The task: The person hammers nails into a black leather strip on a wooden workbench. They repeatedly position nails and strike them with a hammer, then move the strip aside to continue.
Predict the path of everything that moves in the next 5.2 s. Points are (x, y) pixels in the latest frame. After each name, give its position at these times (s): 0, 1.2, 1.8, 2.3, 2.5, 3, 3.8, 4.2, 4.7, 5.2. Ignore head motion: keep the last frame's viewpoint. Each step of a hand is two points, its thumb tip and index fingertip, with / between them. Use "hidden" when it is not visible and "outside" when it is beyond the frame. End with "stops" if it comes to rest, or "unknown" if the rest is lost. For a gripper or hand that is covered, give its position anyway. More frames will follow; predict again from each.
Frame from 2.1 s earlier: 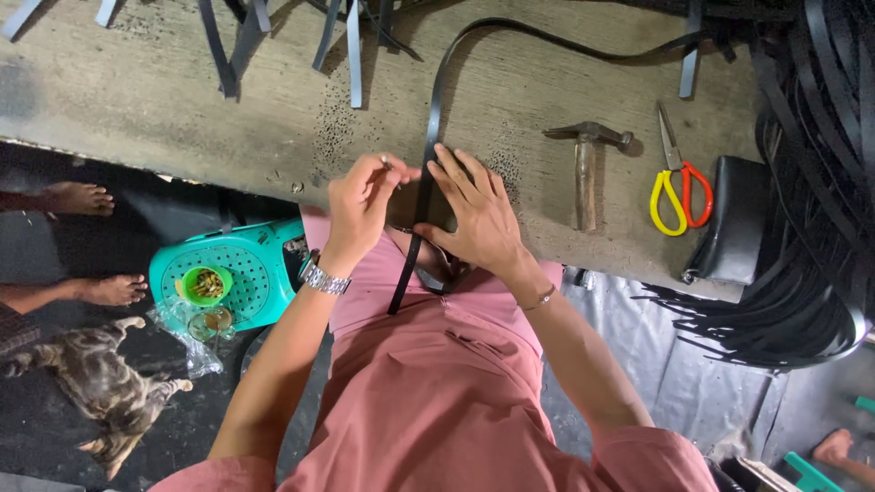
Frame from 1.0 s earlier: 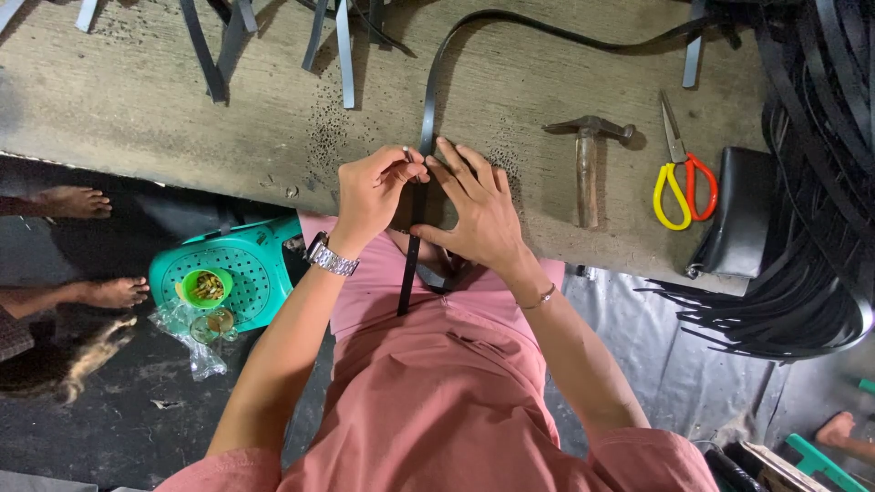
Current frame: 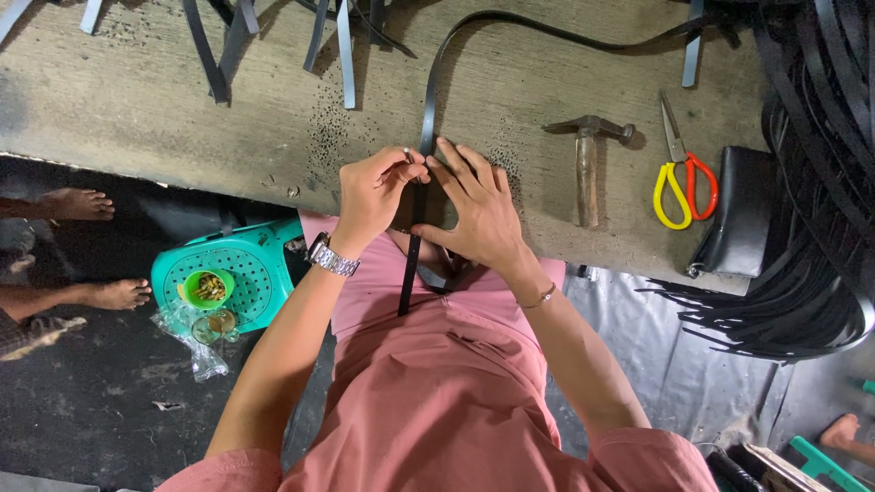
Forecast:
wooden-handled hammer: (587, 159) (497, 199) (492, 183) (583, 147) (580, 153) (580, 153) (580, 153) (580, 153) (580, 153) (506, 188)
thin nail-like metal punch: (412, 157) (427, 177) (428, 180) (428, 178) (426, 177) (366, 141) (405, 155) (412, 159) (420, 168) (425, 172)
left hand: (424, 163)/(424, 164) (427, 182)/(425, 191) (429, 183)/(424, 190) (433, 181)/(429, 188) (432, 179)/(429, 185) (359, 132)/(372, 137) (417, 157)/(417, 168) (421, 161)/(419, 170) (424, 172)/(425, 180) (419, 173)/(419, 182)
right hand: (408, 230)/(429, 160) (473, 228)/(499, 218) (488, 211)/(503, 219) (561, 179)/(571, 142) (429, 202)/(436, 171) (407, 207)/(427, 158) (407, 223)/(427, 171) (408, 221)/(429, 170) (557, 169)/(603, 149) (487, 218)/(513, 205)

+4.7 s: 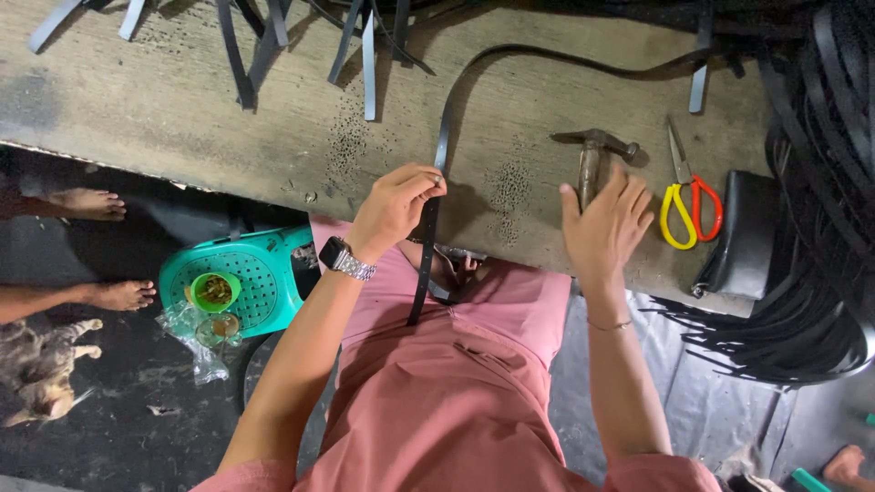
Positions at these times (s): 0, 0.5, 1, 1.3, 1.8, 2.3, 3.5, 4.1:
wooden-handled hammer: (589, 171) (519, 202) (490, 204) (583, 163) (591, 176) (591, 176) (591, 176) (524, 188)
thin nail-like metal punch: (436, 180) (440, 184) (441, 186) (442, 187) (444, 188) (415, 145) (436, 171) (436, 175)
left hand: (440, 184)/(440, 192) (434, 185)/(434, 194) (434, 191)/(433, 204) (436, 191)/(438, 200) (442, 190)/(441, 196) (416, 139)/(422, 143) (445, 173)/(442, 178) (438, 180)/(436, 186)
right hand: (567, 187)/(612, 169) (500, 229)/(524, 219) (487, 241)/(506, 231) (572, 185)/(601, 173) (437, 207)/(442, 173) (429, 209)/(447, 170) (503, 181)/(522, 164) (510, 213)/(525, 204)

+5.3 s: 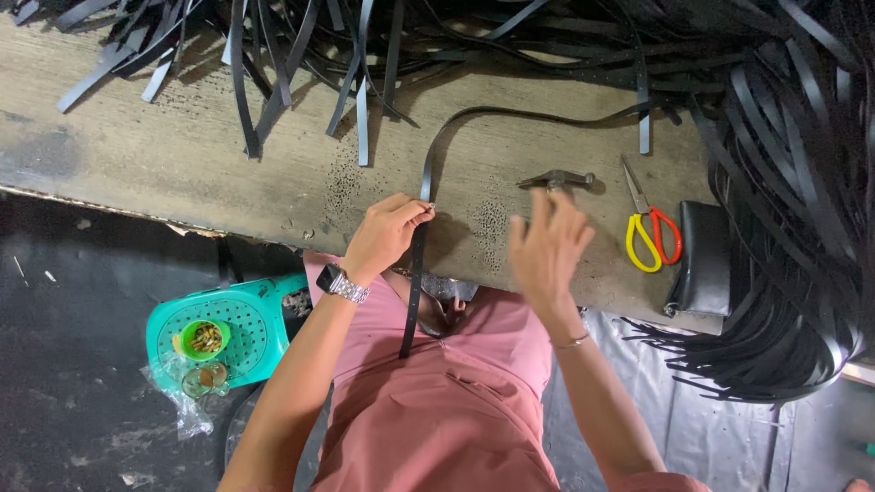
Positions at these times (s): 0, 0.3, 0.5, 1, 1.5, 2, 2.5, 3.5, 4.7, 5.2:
wooden-handled hammer: (558, 195) (558, 195) (558, 195) (558, 195) (558, 195) (558, 195) (558, 195) (477, 215) (546, 209) (546, 209)
thin nail-like metal punch: (429, 209) (429, 210) (421, 205) (400, 193) (412, 199) (416, 202) (422, 211) (425, 212) (380, 164) (413, 182)
left hand: (427, 213)/(427, 216) (426, 214)/(427, 217) (418, 201)/(420, 208) (401, 189)/(408, 196) (421, 203)/(423, 208) (424, 207)/(422, 216) (426, 214)/(427, 220) (423, 215)/(422, 223) (380, 162)/(391, 172) (420, 185)/(424, 191)
right hand: (520, 216)/(533, 192) (418, 235)/(430, 205) (415, 234)/(437, 217) (410, 250)/(427, 207) (410, 254)/(428, 211) (411, 254)/(429, 212) (550, 220)/(571, 213) (479, 242)/(493, 246) (409, 241)/(430, 196) (410, 243)/(429, 199)

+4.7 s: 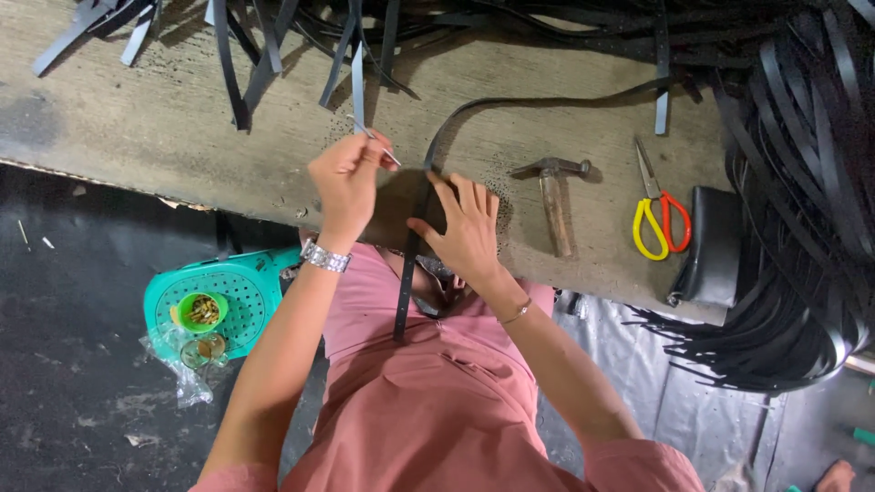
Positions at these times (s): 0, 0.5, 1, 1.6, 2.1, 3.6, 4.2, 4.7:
wooden-handled hammer: (554, 198) (554, 198) (554, 198) (554, 198) (554, 198) (554, 198) (554, 198) (516, 192)
thin nail-like metal punch: (376, 141) (411, 160) (414, 163) (401, 180) (389, 194) (408, 187) (421, 194) (426, 193)
left hand: (376, 139)/(389, 150) (419, 164)/(423, 171) (422, 168)/(425, 174) (385, 179)/(398, 191) (400, 198)/(405, 197) (421, 190)/(425, 194) (426, 194)/(427, 201) (424, 198)/(425, 201)
right hand: (407, 223)/(430, 176) (408, 225)/(429, 179) (407, 225)/(429, 179) (405, 226)/(429, 176) (404, 227)/(430, 174) (405, 225)/(429, 174) (511, 190)/(531, 170) (521, 215)/(520, 222)

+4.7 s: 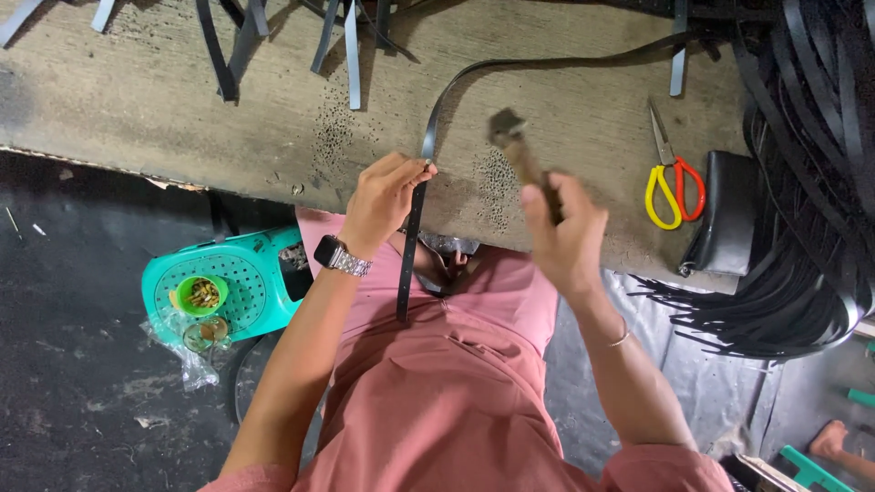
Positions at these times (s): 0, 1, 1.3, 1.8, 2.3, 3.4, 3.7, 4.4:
wooden-handled hammer: (525, 161) (560, 145) (563, 159) (563, 159) (563, 159) (563, 159) (566, 154) (473, 167)
thin nail-like metal punch: (428, 165) (427, 168) (426, 169) (372, 139) (411, 134) (422, 144) (427, 148) (428, 150)
left hand: (426, 171)/(427, 175) (431, 172)/(427, 180) (423, 172)/(424, 180) (367, 131)/(378, 137) (420, 139)/(427, 144) (422, 148)/(430, 158) (421, 149)/(429, 162) (423, 153)/(422, 167)
right hand: (531, 186)/(529, 194) (549, 171)/(572, 164) (458, 183)/(462, 156) (408, 199)/(430, 145) (411, 207)/(430, 151) (448, 174)/(462, 136) (558, 169)/(579, 161) (467, 185)/(489, 182)

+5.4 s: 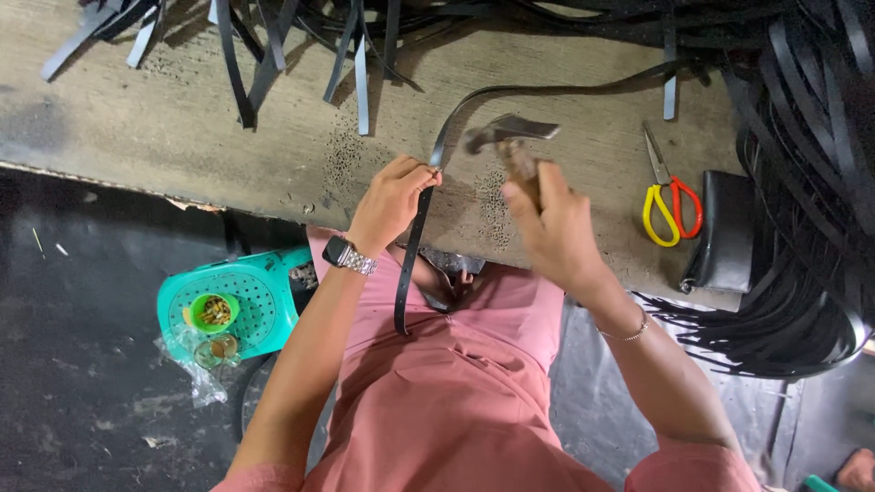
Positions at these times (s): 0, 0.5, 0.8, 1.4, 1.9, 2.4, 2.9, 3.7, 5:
wooden-handled hammer: (520, 164) (530, 195) (519, 187) (497, 185) (544, 166) (568, 184) stops
long black leather strip: (453, 115) (453, 115) (453, 115) (453, 115) (453, 115) (454, 110) (454, 111) (537, 109) (581, 150)
thin nail-like metal punch: (436, 174) (432, 174) (426, 172) (432, 172) (433, 171) (434, 170) (344, 82) (355, 141) (376, 158)
left hand: (428, 175)/(431, 187) (440, 181)/(433, 183) (437, 179)/(431, 184) (438, 178)/(429, 185) (437, 178)/(431, 183) (434, 177)/(427, 178) (346, 83)/(351, 102) (354, 151)/(358, 138) (502, 257)/(530, 260)
right hand: (507, 185)/(517, 194) (516, 211)/(535, 198) (514, 208)/(517, 217) (487, 211)/(496, 196) (531, 185)/(551, 168) (433, 201)/(437, 169) (423, 194)/(433, 171) (501, 171)/(506, 167) (557, 277)/(551, 240)

